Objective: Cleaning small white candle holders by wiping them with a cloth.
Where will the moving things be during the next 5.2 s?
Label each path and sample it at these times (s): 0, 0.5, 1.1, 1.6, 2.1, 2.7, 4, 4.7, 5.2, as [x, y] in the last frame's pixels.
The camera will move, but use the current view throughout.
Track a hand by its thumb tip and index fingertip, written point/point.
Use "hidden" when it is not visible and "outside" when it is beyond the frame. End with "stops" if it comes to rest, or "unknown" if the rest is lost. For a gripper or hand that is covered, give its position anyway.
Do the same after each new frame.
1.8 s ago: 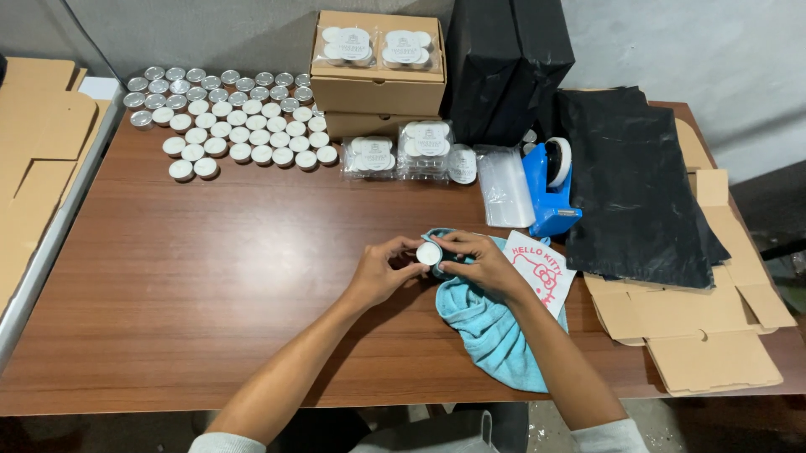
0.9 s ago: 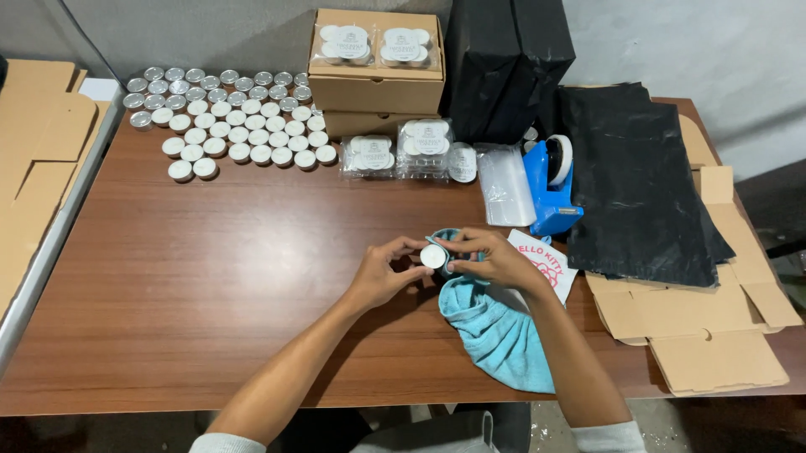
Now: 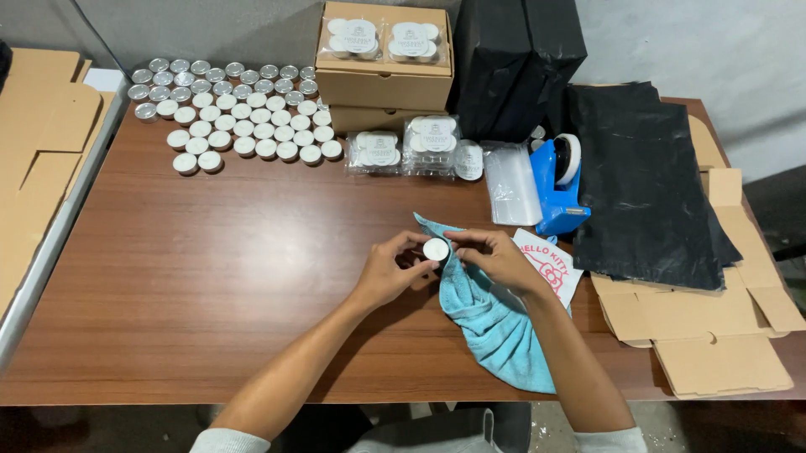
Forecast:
right hand: [458, 255]/[444, 235] [451, 271]/[439, 241] [442, 273]/[435, 241] [438, 277]/[431, 246] [438, 273]/[433, 241] [442, 263]/[438, 241] [443, 262]/[439, 240] [438, 270]/[435, 236] [437, 270]/[434, 239]

